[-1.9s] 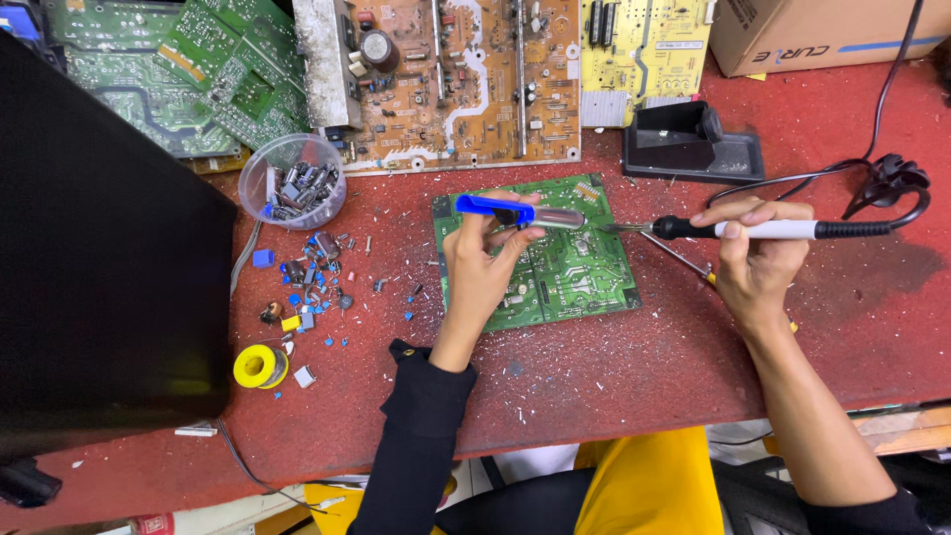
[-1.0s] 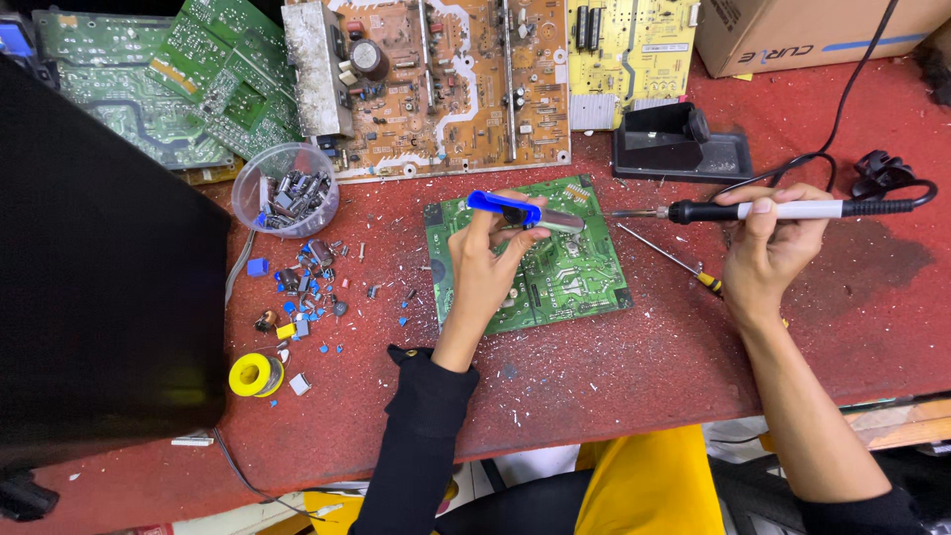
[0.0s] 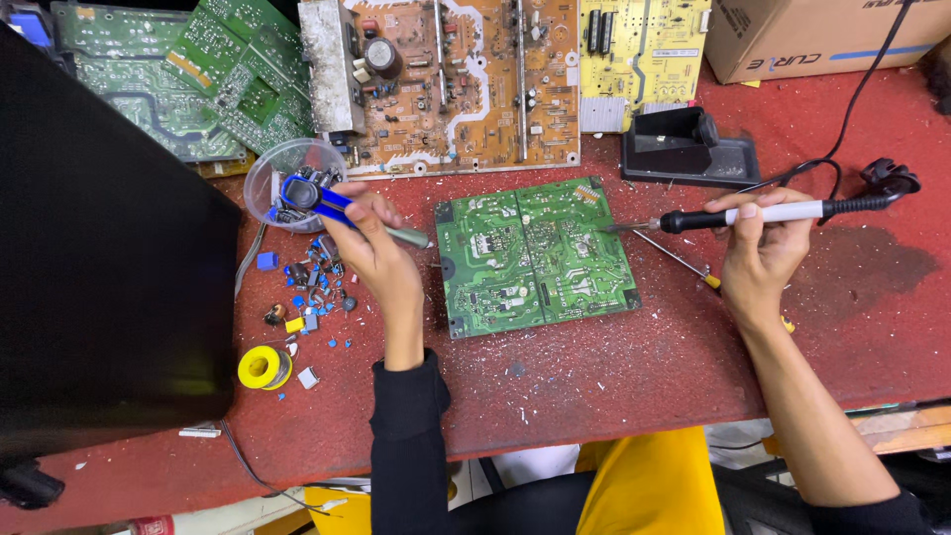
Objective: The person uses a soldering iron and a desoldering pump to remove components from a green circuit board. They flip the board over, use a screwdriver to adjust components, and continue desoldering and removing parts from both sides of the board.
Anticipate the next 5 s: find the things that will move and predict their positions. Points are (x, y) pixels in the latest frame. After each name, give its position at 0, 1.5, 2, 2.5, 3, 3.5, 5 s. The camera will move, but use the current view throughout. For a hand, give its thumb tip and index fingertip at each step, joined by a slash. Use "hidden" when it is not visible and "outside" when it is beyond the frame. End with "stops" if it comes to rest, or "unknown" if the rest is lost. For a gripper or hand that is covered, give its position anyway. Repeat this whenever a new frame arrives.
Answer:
blue and silver desoldering pump: (357, 217) (390, 215) (396, 214) stops
left hand: (351, 207)/(363, 193) (405, 203)/(386, 190) (412, 204)/(392, 189) stops

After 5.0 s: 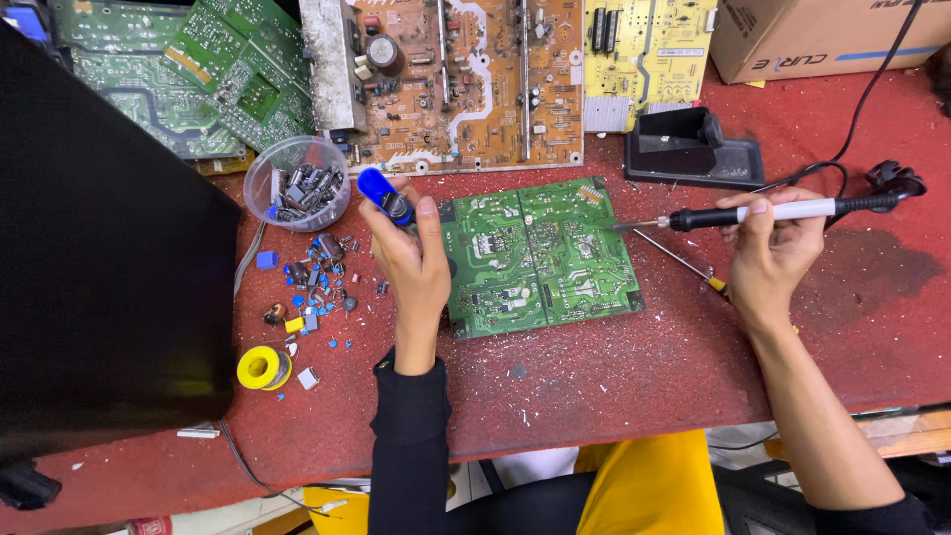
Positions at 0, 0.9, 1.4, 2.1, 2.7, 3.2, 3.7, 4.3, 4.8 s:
green and brown circuit board: (541, 257) (541, 257) (537, 259) (537, 258) (536, 259) (535, 260) (535, 260) (562, 272) (576, 290)
black and white soldering iron: (759, 213) (750, 206) (753, 211) (757, 211) (756, 212) (755, 214) (755, 217) (756, 222) (720, 174)
blue and silver desoldering pump: (404, 214) (403, 213) (407, 232) (408, 230) (408, 229) (407, 231) (419, 263) (435, 287) (440, 307)
left hand: (421, 205)/(400, 189) (423, 203)/(401, 190) (478, 237)/(419, 197) (471, 222)/(419, 195) (471, 228)/(425, 197) (468, 227)/(423, 196) (454, 233)/(427, 227) (468, 282)/(458, 257) (483, 320)/(470, 339)
right hand: (766, 198)/(778, 206) (751, 192)/(766, 194) (753, 200)/(772, 199) (761, 198)/(778, 201) (762, 199)/(776, 203) (759, 199)/(774, 203) (758, 203)/(776, 211) (749, 205)/(773, 210) (724, 157)/(730, 166)

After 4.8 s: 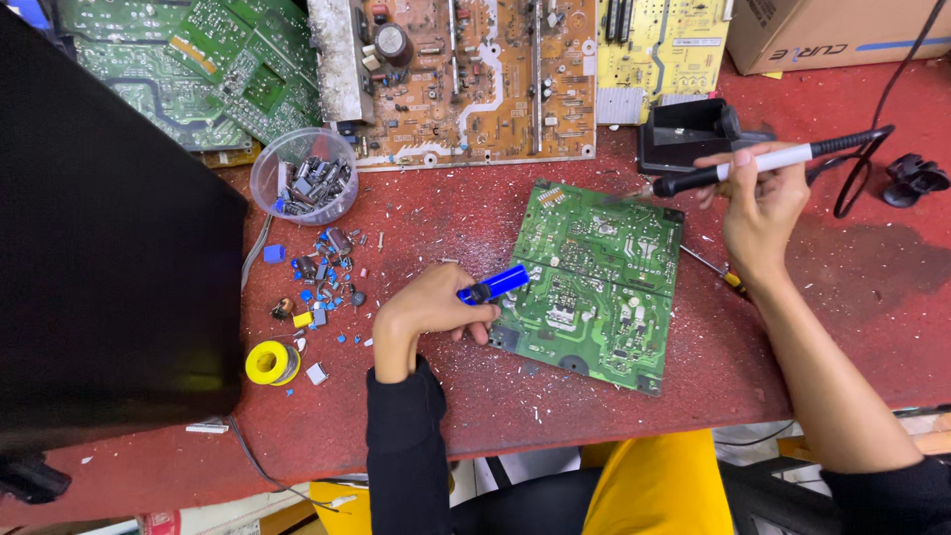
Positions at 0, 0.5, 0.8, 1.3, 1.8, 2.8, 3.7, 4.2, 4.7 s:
black and white soldering iron: (740, 166) (747, 178) (744, 179) (745, 182) (744, 191) (748, 176) (763, 163) (749, 168) (744, 172)
blue and silver desoldering pump: (450, 302) (433, 232) (400, 203) (417, 195) (429, 198) (540, 129) (560, 152) (479, 147) (421, 171)
left hand: (494, 315)/(481, 334) (462, 226)/(437, 203) (421, 197)/(389, 172) (431, 194)/(394, 185) (443, 196)/(406, 192) (556, 124)/(527, 89) (578, 155)/(557, 122) (506, 140)/(492, 131) (391, 154)/(447, 177)
right hand: (745, 149)/(750, 159) (759, 158)/(761, 166) (753, 159)/(756, 169) (757, 162)/(759, 172) (748, 173)/(755, 180) (742, 161)/(751, 162) (771, 145)/(773, 148) (759, 152)/(759, 152) (753, 155)/(757, 156)

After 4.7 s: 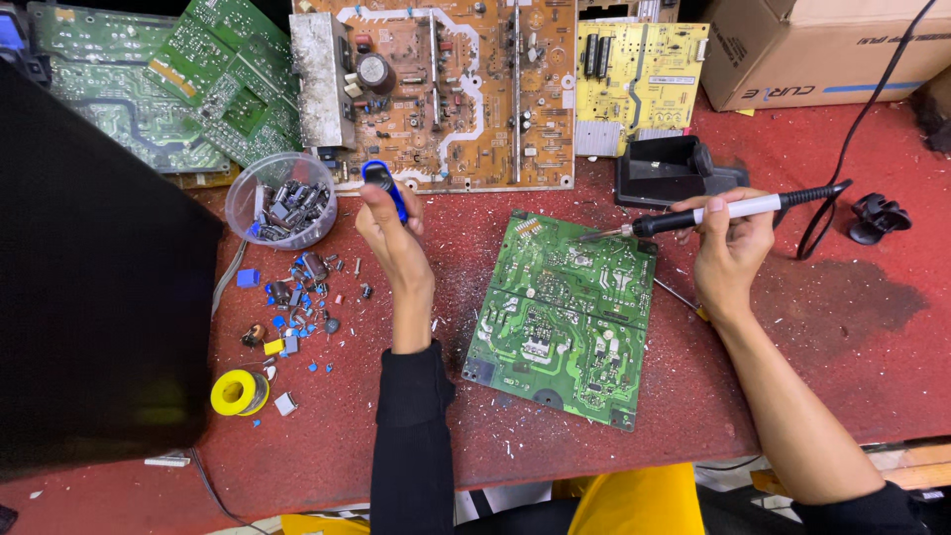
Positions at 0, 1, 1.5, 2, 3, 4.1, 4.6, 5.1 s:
green and brown circuit board: (563, 318) (563, 318) (563, 318) (563, 318) (563, 318) (563, 318) (561, 321) (573, 301)
black and white soldering iron: (713, 213) (709, 224) (713, 222) (708, 218) (707, 215) (734, 212) (847, 194) (819, 162)
blue and silver desoldering pump: (394, 207) (398, 198) (404, 198) (402, 197) (401, 196) (427, 202) (478, 263) (488, 240)
left hand: (363, 192)/(421, 212) (407, 182)/(388, 168) (413, 180)/(406, 177) (414, 179)/(406, 175) (412, 178)/(403, 171) (450, 179)/(439, 184) (508, 268)/(482, 271) (526, 241)/(515, 234)
right hand: (721, 196)/(725, 197) (712, 211)/(725, 214) (716, 207)/(731, 212) (715, 201)/(726, 208) (715, 200)/(723, 206) (741, 193)/(750, 203) (866, 180)/(862, 190) (792, 177)/(811, 167)

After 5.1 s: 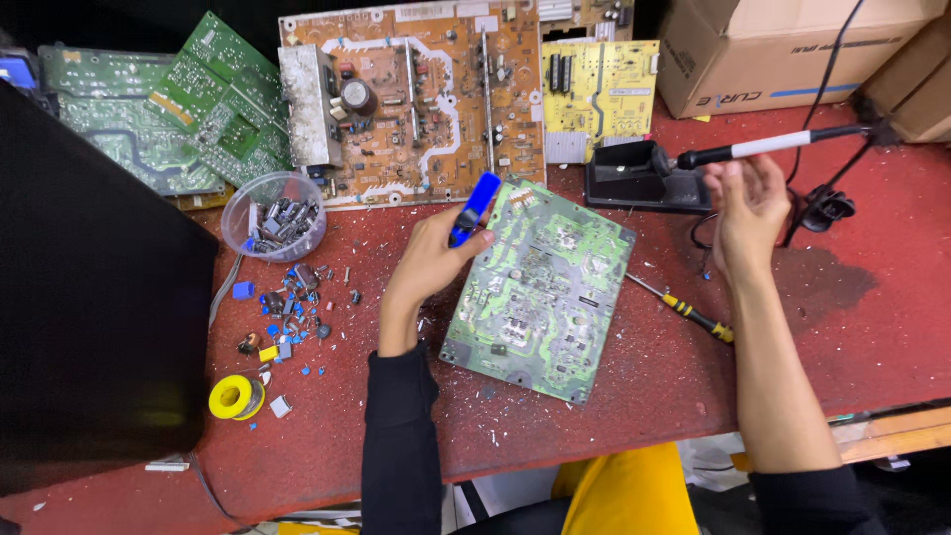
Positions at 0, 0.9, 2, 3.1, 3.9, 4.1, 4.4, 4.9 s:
green and brown circuit board: (539, 290) (515, 279) (490, 275) (496, 271) (481, 231) (509, 219) (483, 270) (509, 285)
black and white soldering iron: (750, 149) (734, 131) stops
blue and silver desoldering pump: (458, 238) (421, 234) (428, 231) (428, 232) (386, 225) (392, 281) (448, 367) (500, 375)
yellow and black screwdriver: (669, 300) (689, 299) (575, 190) (630, 213) (633, 177) (648, 184) (604, 189) (643, 175)
left hand: (493, 236)/(483, 231) (457, 229)/(455, 215) (455, 227)/(454, 223) (454, 227)/(448, 231) (417, 198)/(416, 188) (420, 241)/(430, 223) (500, 330)/(504, 323) (549, 357)/(563, 346)
right hand: (734, 165)/(751, 155) (707, 318)/(703, 306) (536, 196)/(553, 190) (580, 200)/(597, 194) (595, 194)/(608, 172) (599, 189)/(616, 170) (569, 193)/(563, 171) (622, 190)/(611, 162)

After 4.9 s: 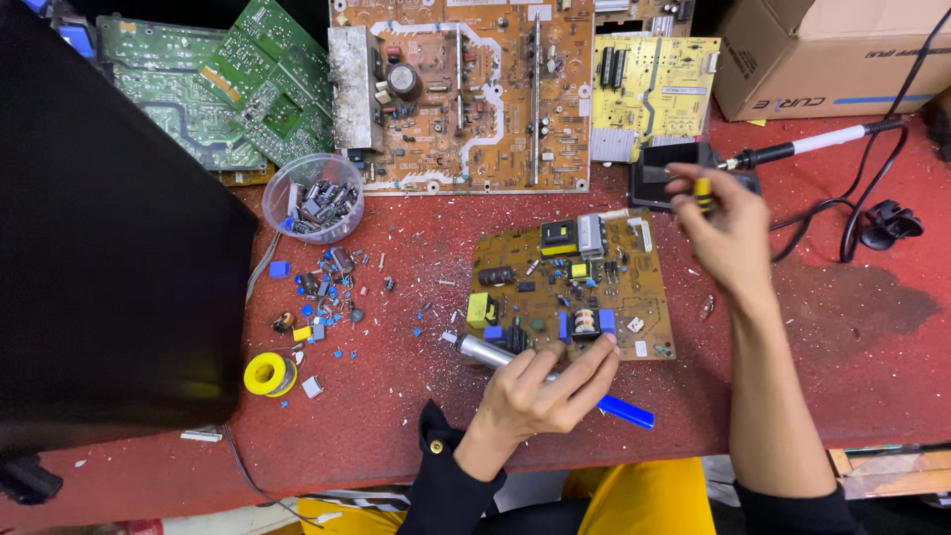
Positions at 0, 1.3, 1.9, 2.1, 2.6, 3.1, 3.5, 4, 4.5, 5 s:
green and brown circuit board: (569, 288) (561, 297) (559, 298) (560, 298) (560, 297) (544, 282) stops
blue and silver desoldering pump: (547, 379) (555, 369) (555, 370) (555, 370) (555, 369) (539, 357) (544, 356) (537, 350) stops
yellow and black screwdriver: (703, 184) (653, 288) (647, 283) (647, 285) (634, 294) (693, 302) (690, 300) (711, 301) stops
left hand: (601, 365)/(615, 355) (589, 357)/(602, 366) (587, 360)/(602, 364) (587, 359)/(601, 367) (589, 363)/(598, 372) (572, 348)/(583, 348) (572, 342)/(592, 330) (562, 342)/(587, 321) (570, 330)/(590, 327) (569, 330)/(586, 328)
right hand: (680, 199)/(671, 169) (635, 300)/(636, 286) (636, 298)/(635, 281) (634, 305)/(638, 284) (631, 310)/(627, 291) (690, 314)/(672, 282) (697, 310)/(677, 290) (638, 298)/(635, 285) (616, 282)/(621, 279) (620, 280)/(626, 278)

